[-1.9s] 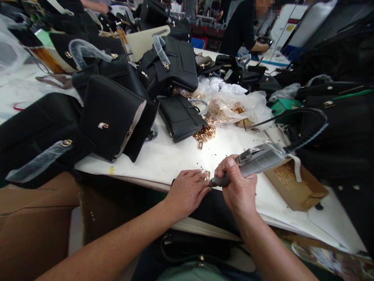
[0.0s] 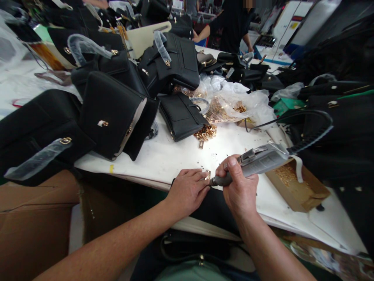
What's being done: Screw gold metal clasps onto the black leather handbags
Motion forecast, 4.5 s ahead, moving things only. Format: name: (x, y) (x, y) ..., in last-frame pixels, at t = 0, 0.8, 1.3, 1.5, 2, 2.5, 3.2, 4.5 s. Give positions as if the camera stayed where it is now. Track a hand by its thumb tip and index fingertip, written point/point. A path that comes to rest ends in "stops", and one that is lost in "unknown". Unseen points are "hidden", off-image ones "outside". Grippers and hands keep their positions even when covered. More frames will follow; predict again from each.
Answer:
gray electric screwdriver: (252, 164) (252, 164) (253, 164) (252, 164) (254, 164) (253, 165) (260, 161) (228, 154)
left hand: (209, 188)/(213, 184) (208, 189)/(213, 184) (209, 189)/(213, 184) (209, 188)/(213, 184) (208, 188)/(214, 183) (208, 188)/(214, 184) (208, 190)/(211, 170) (207, 189)/(207, 168)
right hand: (229, 159)/(229, 164) (230, 161)/(229, 165) (230, 160)/(230, 166) (230, 159)/(230, 166) (230, 159)/(230, 166) (228, 161)/(229, 167) (234, 154)/(234, 160) (211, 160)/(212, 165)

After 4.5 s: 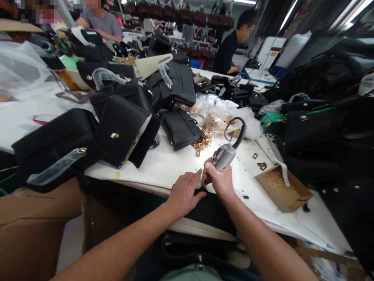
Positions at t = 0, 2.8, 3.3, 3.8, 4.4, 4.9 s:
black leather handbag: (126, 131) (118, 132) (120, 128) (114, 151) outside (220, 260)
left hand: (204, 193)/(203, 174) (130, 154)/(124, 136) (134, 144)/(139, 142) (81, 125)/(93, 138) (173, 261)/(170, 214) (217, 216)/(218, 212)

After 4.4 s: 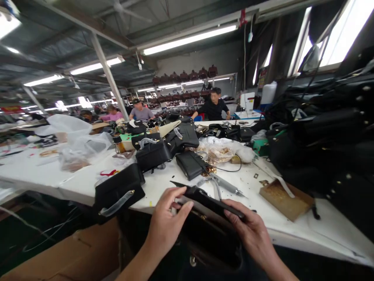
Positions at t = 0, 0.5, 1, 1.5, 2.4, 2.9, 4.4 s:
black leather handbag: (209, 230) (229, 244) (223, 219) (227, 217) (224, 213) (222, 213) (225, 219)
left hand: (190, 201)/(188, 190) (222, 212)/(224, 212) (223, 205)/(226, 211) (221, 198)/(224, 197) (219, 203)/(222, 207) stops
right hand: (226, 214)/(221, 205) (245, 214)/(241, 206) (230, 207)/(225, 205) (279, 238)/(271, 234) (213, 169)/(212, 168) (215, 167)/(214, 169) (220, 169)/(218, 171)

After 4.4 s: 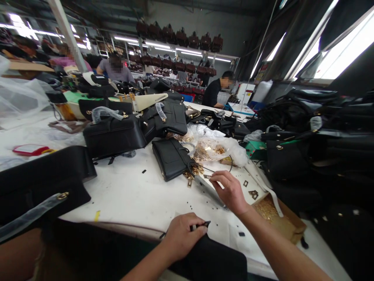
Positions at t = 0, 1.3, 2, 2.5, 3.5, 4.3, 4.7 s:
black leather handbag: (210, 261) outside outside outside outside stops
gold metal clasp: (207, 177) (214, 215) (215, 218) (214, 219) (213, 218) (214, 219) (212, 216)
left hand: (205, 228)/(206, 235) (212, 220)/(216, 212) (211, 220)/(214, 211) (212, 221)/(217, 219) (212, 227)/(217, 214) (211, 229)/(218, 218) (211, 226)/(210, 206)
right hand: (213, 181)/(210, 183) (217, 215)/(213, 204) (219, 217)/(217, 224) (218, 221)/(215, 222) (217, 215)/(215, 218) (218, 219)/(216, 221) (216, 213)/(214, 215)

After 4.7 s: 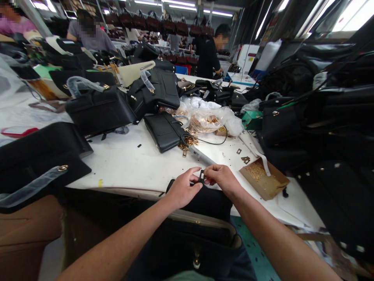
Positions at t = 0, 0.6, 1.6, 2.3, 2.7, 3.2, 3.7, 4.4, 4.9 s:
black leather handbag: (199, 225) (194, 229) (198, 233) (197, 231) (198, 229) (196, 231) (196, 230) (195, 229) (195, 227)
gold metal clasp: (202, 176) (197, 182) (198, 185) stops
left hand: (200, 184)/(201, 169) (195, 191)/(193, 182) (195, 203)/(199, 198) (196, 205)/(200, 195) (196, 206)/(200, 195) (196, 206)/(199, 196) (195, 207)/(199, 195) (195, 207)/(199, 192) (195, 206)/(199, 192)
right hand: (205, 174)/(204, 176) (200, 179)/(199, 182) (201, 184)/(199, 186) (203, 189)/(200, 184) (202, 189)/(200, 184) (199, 189)/(199, 186) (201, 191)/(200, 187) (202, 187)/(201, 182) (200, 184)/(200, 182)

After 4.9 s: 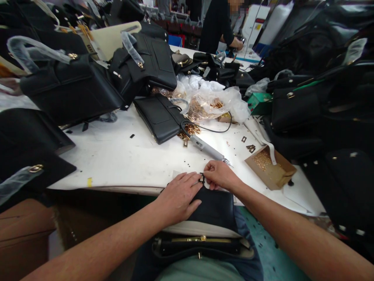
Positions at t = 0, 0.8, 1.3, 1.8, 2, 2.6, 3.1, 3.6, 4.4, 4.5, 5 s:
black leather handbag: (203, 224) (208, 205) (208, 198) (203, 213) (202, 224) (201, 226) (201, 223) (202, 223) (204, 225) (203, 223) (204, 209)
gold rectangular clasp plate: (244, 139) (244, 139) (247, 135) (231, 143) (211, 170) (201, 178) (202, 177) (202, 176) (201, 174) (201, 173) (201, 176)
left hand: (201, 202)/(204, 186) (195, 197)/(204, 185) (192, 195)/(202, 185) (196, 190)/(203, 187) (199, 192)/(203, 188) (198, 191)/(203, 187) (199, 192)/(204, 186) (200, 192)/(205, 184) (199, 192)/(207, 185) (199, 192)/(207, 185) (200, 199)/(207, 186)
right hand: (205, 176)/(205, 175) (220, 167)/(215, 166) (244, 140)/(246, 137) (235, 140)/(232, 141) (213, 164)/(212, 165) (203, 174)/(201, 176) (204, 174)/(201, 176) (206, 173)/(204, 177) (206, 173)/(202, 176) (206, 173)/(202, 176) (209, 151)/(207, 144)

